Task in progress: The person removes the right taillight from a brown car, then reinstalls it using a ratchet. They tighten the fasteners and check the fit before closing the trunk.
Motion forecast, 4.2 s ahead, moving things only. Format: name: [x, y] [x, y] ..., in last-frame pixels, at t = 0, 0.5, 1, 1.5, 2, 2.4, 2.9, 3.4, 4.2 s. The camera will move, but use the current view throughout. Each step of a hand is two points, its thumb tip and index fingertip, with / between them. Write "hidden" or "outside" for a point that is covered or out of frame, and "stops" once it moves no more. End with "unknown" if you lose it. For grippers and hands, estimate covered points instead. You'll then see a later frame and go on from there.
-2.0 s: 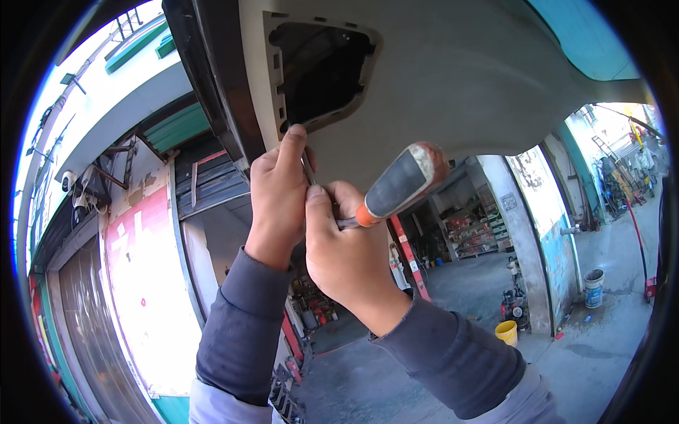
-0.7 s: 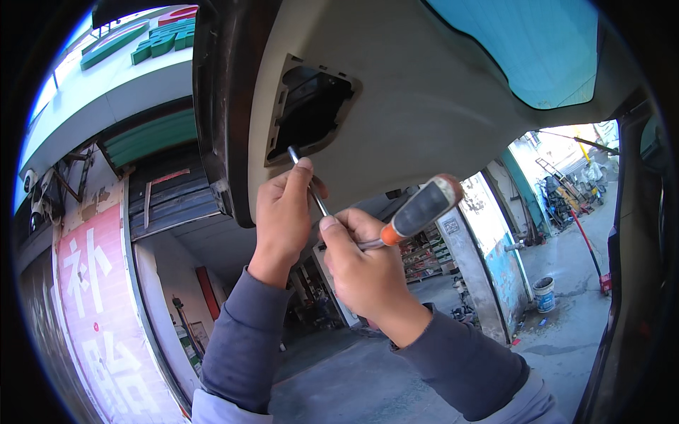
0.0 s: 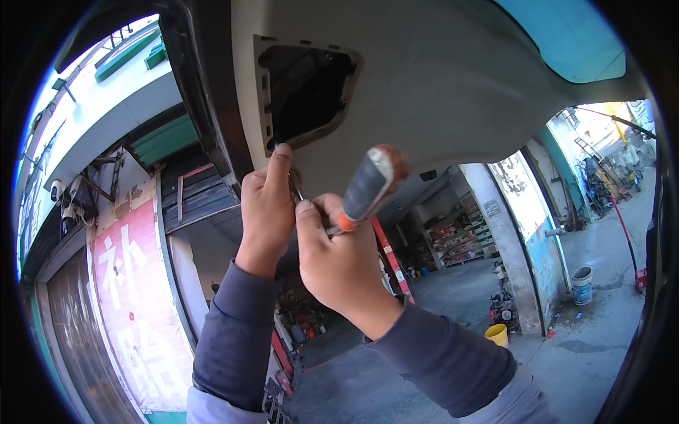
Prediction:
ratchet wrench with orange and black handle: [348, 220] [345, 237] [487, 384] hidden hidden hidden hidden hidden [588, 408]
left hand: [284, 143]/[298, 189] [281, 141]/[299, 190] [425, 309]/[417, 342] outside outside unknown
right hand: [301, 205]/[306, 227] [297, 201]/[304, 222] [433, 358]/[418, 372] unknown

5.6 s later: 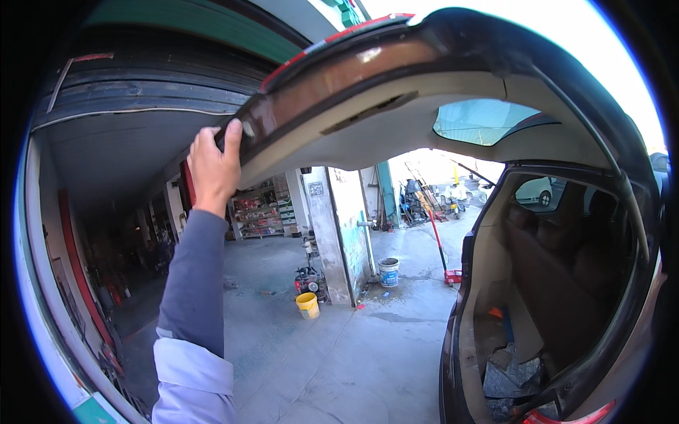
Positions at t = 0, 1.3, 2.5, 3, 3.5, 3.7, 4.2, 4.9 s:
ratchet wrench with orange and black handle: hidden outside outside outside [393, 417] [399, 418] [404, 415] [430, 400]
brown car tailgate: [408, 111] [485, 291] [491, 334] [491, 341] [480, 366] [462, 380] [447, 400] [485, 367]
red and clear taillight: [329, 42] [456, 361] [435, 380] [435, 383] [425, 381] [424, 380] [423, 377] [427, 369]
left hand: [237, 126]/[218, 133] outside/[367, 378] [405, 348]/[413, 329] [412, 347]/[415, 335] [400, 351]/[414, 336] [402, 349]/[412, 336] [409, 341]/[413, 332] [401, 336]/[417, 322]
right hand: outside outside/[433, 421] outside outside [416, 418]/outside [423, 415]/outside [421, 413]/outside [426, 394]/[439, 403]

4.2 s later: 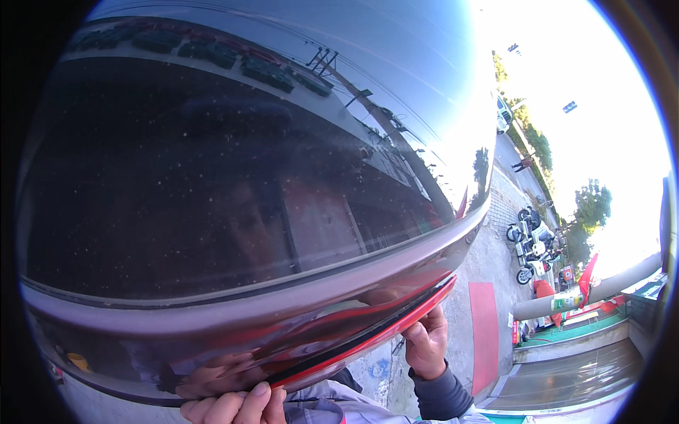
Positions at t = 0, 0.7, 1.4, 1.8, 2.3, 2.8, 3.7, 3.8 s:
ratchet wrench with orange and black handle: [399, 346] [373, 321] [344, 291] [332, 308] [329, 306] stops
brown car tailgate: [244, 286] [252, 238] [344, 174] [359, 180] [385, 217] [388, 234] [384, 242] [384, 243]
red and clear taillight: [366, 341] [337, 338] [366, 324] [379, 333] [385, 331] stops
left hand: [280, 386]/[263, 385] [248, 401]/[215, 376] [395, 321]/[369, 298] [422, 302]/[385, 323] [412, 309]/[389, 290] [419, 307]/[387, 300] [403, 327]/[406, 313] [399, 330]/[410, 321]
right hand: [412, 326]/[415, 294] [381, 329]/[380, 308] [371, 353]/[358, 324] [366, 351]/[349, 323] [363, 342]/[349, 320] stops

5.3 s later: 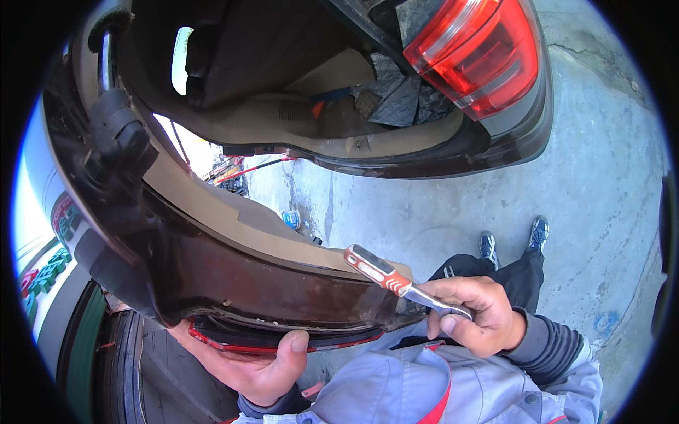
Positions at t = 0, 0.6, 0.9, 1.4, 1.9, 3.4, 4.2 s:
ratchet wrench with orange and black handle: [406, 289] [415, 293] [418, 301] [423, 327] [442, 361] [445, 293] [455, 301]
brown car tailgate: [191, 238] [187, 244] [156, 216] [209, 175] [192, 176] [168, 187] [217, 205]
red and clear taillight: [278, 339] [275, 342] [285, 330] [277, 307] [278, 292] [274, 303] [268, 294]
left hand: [298, 338]/[164, 279] [294, 342]/[163, 280] [301, 334]/[148, 278] [277, 303]/[206, 306] [260, 295]/[214, 303] [234, 309]/[134, 253] [302, 307]/[319, 304]
right hand: [447, 322]/[417, 290] [450, 318]/[425, 296] [433, 334]/[430, 309] [362, 347]/[396, 343] [366, 344]/[404, 365] [368, 323]/[417, 327] [392, 316]/[432, 327]

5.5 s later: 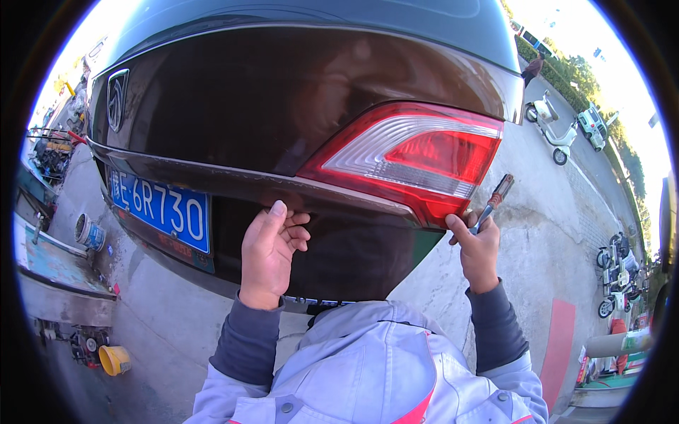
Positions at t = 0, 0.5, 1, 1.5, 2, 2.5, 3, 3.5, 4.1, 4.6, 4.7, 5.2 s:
ratchet wrench with orange and black handle: [489, 208] [479, 207] [420, 260] [432, 280] [431, 286] [427, 266] [415, 263] [394, 259] [414, 252] [399, 214] [409, 200] [458, 149]
brown car tailgate: [265, 117] [316, 90] [346, 76] [413, 70] [417, 83] [389, 62] [397, 39] [422, 12] outside hidden hidden hidden
red and clear taillight: [414, 161] [422, 161] [428, 161] [428, 161] [428, 161] [423, 158] [445, 151] [543, 129] hidden hidden hidden hidden
left hand: [272, 203]/[294, 208] [290, 235]/[292, 235] [373, 296]/[335, 275] [412, 285]/[430, 263] [425, 284]/[436, 261] [405, 220]/[411, 175] [416, 246]/[429, 181] [544, 253]/[502, 235] unknown
right hand: [449, 216]/[470, 227] [454, 215]/[453, 228] [412, 267]/[412, 281] [433, 286]/[433, 293] [432, 292]/[434, 296] [430, 275]/[431, 277] [418, 270]/[414, 259] [405, 266]/[392, 260] [424, 248]/[413, 247] [400, 209]/[388, 202] [406, 198]/[396, 187] [428, 189]/[444, 109]

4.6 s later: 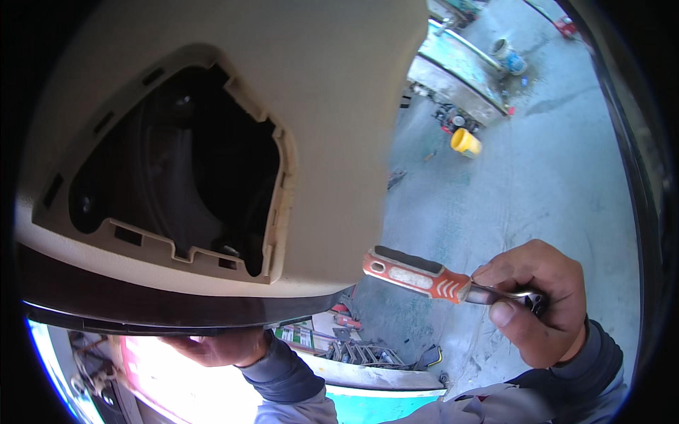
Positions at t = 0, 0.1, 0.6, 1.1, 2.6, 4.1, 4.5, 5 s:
ratchet wrench with orange and black handle: [463, 289] [432, 277] [336, 255] [323, 280] [369, 239] [265, 222] [228, 222] [382, 230]
brown car tailgate: [255, 106] [233, 114] [188, 151] [176, 189] [176, 188] [175, 188] [181, 166] [185, 168]
left hand: [209, 314]/[162, 315] [209, 311]/[157, 316] [159, 357]/[156, 295] [175, 359]/[185, 299] [195, 359]/[200, 308] [201, 348]/[214, 301] [193, 346]/[199, 294] [196, 345]/[198, 303]
right hand: [496, 306]/[481, 276] [472, 294]/[449, 260] [413, 285]/[334, 219] [394, 305]/[317, 254] [438, 240]/[376, 212] [377, 278]/[274, 136] [361, 292]/[224, 180] [437, 249]/[395, 202]

